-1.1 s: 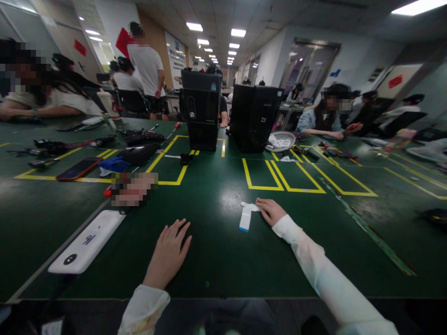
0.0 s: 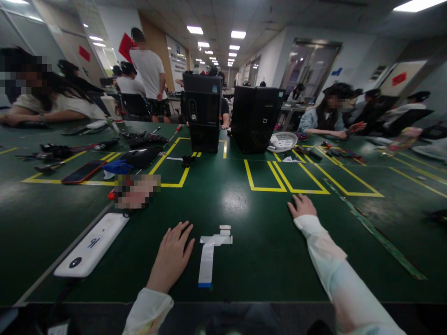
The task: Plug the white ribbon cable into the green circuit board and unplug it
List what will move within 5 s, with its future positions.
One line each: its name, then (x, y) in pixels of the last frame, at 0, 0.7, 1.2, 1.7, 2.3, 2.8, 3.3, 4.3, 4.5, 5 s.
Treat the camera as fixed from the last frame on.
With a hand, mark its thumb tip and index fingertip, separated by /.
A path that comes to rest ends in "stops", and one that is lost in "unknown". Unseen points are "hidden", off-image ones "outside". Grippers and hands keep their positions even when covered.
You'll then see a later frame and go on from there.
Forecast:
white ribbon cable: (209, 251) (209, 251) (209, 251) (209, 251) (209, 251) (209, 251) (209, 251) (215, 245) (218, 244) (220, 243)
long green circuit board: (364, 221) (346, 218) (306, 218) (263, 214) (240, 217) (237, 216) (211, 217) stops
right hand: (290, 202)/(293, 197) (334, 223)/(341, 220) (315, 236)/(313, 225) (272, 230)/(266, 219) (264, 231)/(254, 222) (280, 234)/(272, 221) (255, 230)/(246, 221) (245, 230)/(237, 220) stops

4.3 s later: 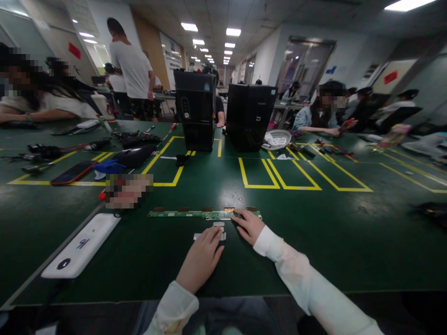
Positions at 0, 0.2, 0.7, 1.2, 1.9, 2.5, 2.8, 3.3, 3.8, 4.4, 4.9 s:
white ribbon cable: (208, 242) (211, 241) (213, 240) (213, 240) (212, 241) (212, 244) (212, 244) (216, 245) (269, 251) (336, 247) (349, 238)
long green circuit board: (205, 215) (206, 214) (205, 214) (205, 214) (205, 215) (205, 215) (205, 216) (206, 216) (249, 220) (327, 219) (351, 221)
left hand: (222, 245)/(225, 232) (227, 244)/(228, 230) (232, 245)/(231, 229) (231, 245)/(233, 229) (231, 244)/(232, 229) (188, 241)/(192, 228) (185, 242)/(187, 229) stops
right hand: (239, 227)/(231, 217) (238, 228)/(231, 218) (238, 227)/(230, 218) (238, 228)/(230, 218) (238, 229)/(230, 218) (238, 227)/(231, 217) (233, 234)/(223, 223) (230, 242)/(224, 227) (280, 241)/(270, 232) (353, 249)/(342, 241) (373, 253)/(362, 251)

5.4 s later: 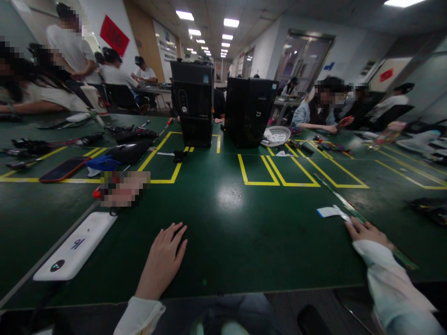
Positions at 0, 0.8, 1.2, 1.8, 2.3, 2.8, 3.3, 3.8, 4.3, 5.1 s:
white ribbon cable: (332, 211) (320, 204) (264, 197) (199, 247) (200, 243) stops
long green circuit board: (353, 212) (348, 206) (348, 206) (348, 206) (348, 206) (347, 205) (331, 205) (318, 205) (287, 202) (220, 202)
right hand: (341, 218)/(345, 217) (327, 209)/(333, 207) (275, 200)/(273, 194) (214, 244)/(207, 227) (289, 192)/(297, 186) (325, 201)/(339, 204) (318, 208)/(329, 206) (316, 216)/(321, 210) (294, 217)/(293, 206) (225, 223)/(227, 206)

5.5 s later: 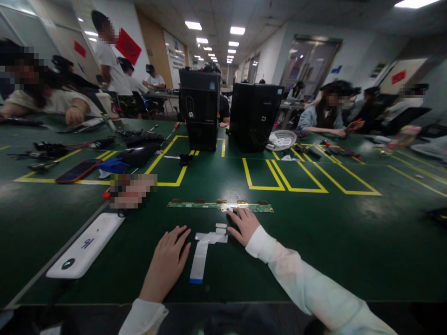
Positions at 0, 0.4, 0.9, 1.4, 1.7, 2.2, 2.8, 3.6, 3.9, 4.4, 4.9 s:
white ribbon cable: (204, 248) (204, 248) (204, 248) (206, 246) (210, 244) (212, 239) stops
long green circuit board: (221, 207) (220, 206) (209, 211) (202, 214) (202, 215) (203, 214) (203, 213) (202, 214) (202, 214) (203, 212) (203, 209)
left hand: (190, 244)/(191, 231) (189, 244)/(191, 230) (190, 244)/(191, 231) (203, 248)/(207, 232) (223, 249)/(226, 232) (232, 246)/(228, 227) (232, 246)/(228, 228) (225, 243)/(229, 227) (226, 242)/(228, 227) (232, 243)/(229, 227) (233, 248)/(229, 227)
right hand: (228, 227)/(228, 211) (250, 217)/(246, 209) (237, 227)/(234, 215) (233, 226)/(229, 214) (233, 227)/(229, 215) (232, 228)/(228, 216) (232, 228)/(229, 218) (233, 233)/(230, 218) stops

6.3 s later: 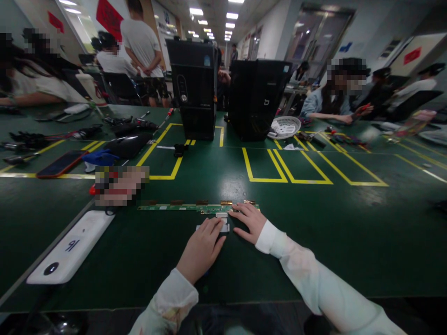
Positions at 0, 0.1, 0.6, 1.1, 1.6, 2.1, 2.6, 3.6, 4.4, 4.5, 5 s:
white ribbon cable: (210, 234) (210, 235) (210, 235) (210, 235) (209, 235) (210, 234) (206, 238) (220, 241) (333, 239) (341, 237) (356, 224)
long green circuit board: (199, 208) (199, 209) (199, 208) (199, 208) (199, 208) (200, 208) (199, 209) (209, 212) (325, 212) (334, 212) (363, 212)
left hand: (224, 237)/(226, 222) (225, 238)/(226, 222) (232, 238)/(228, 221) (234, 237)/(227, 220) (233, 235)/(229, 220) (220, 227)/(222, 215) (172, 239)/(172, 227) (175, 238)/(175, 224) stops
right hand: (234, 229)/(229, 214) (234, 229)/(228, 213) (235, 230)/(228, 213) (235, 230)/(228, 214) (235, 231)/(228, 213) (234, 228)/(228, 213) (235, 226)/(229, 212) (237, 236)/(230, 222) (355, 241)/(342, 229) (364, 241)/(350, 230) (381, 237)/(370, 235)

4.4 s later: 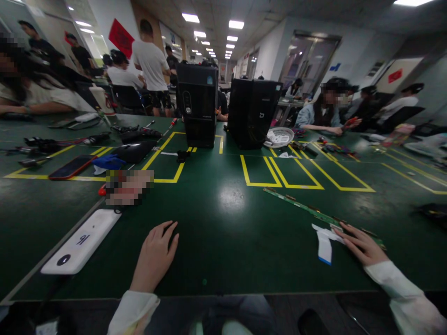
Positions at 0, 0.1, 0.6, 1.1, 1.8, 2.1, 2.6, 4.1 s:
white ribbon cable: (325, 240) (332, 238) (347, 227) (332, 209) (322, 201) (314, 200) (235, 204) (195, 246)
long green circuit board: (316, 214) (325, 214) (352, 215) (352, 211) (345, 201) stops
right hand: (345, 241)/(333, 231) (352, 241)/(341, 232) (369, 238)/(361, 238) (344, 221)/(351, 217) (331, 207)/(341, 209) (326, 207)/(332, 206) (250, 204)/(245, 198) (307, 202)/(317, 199)

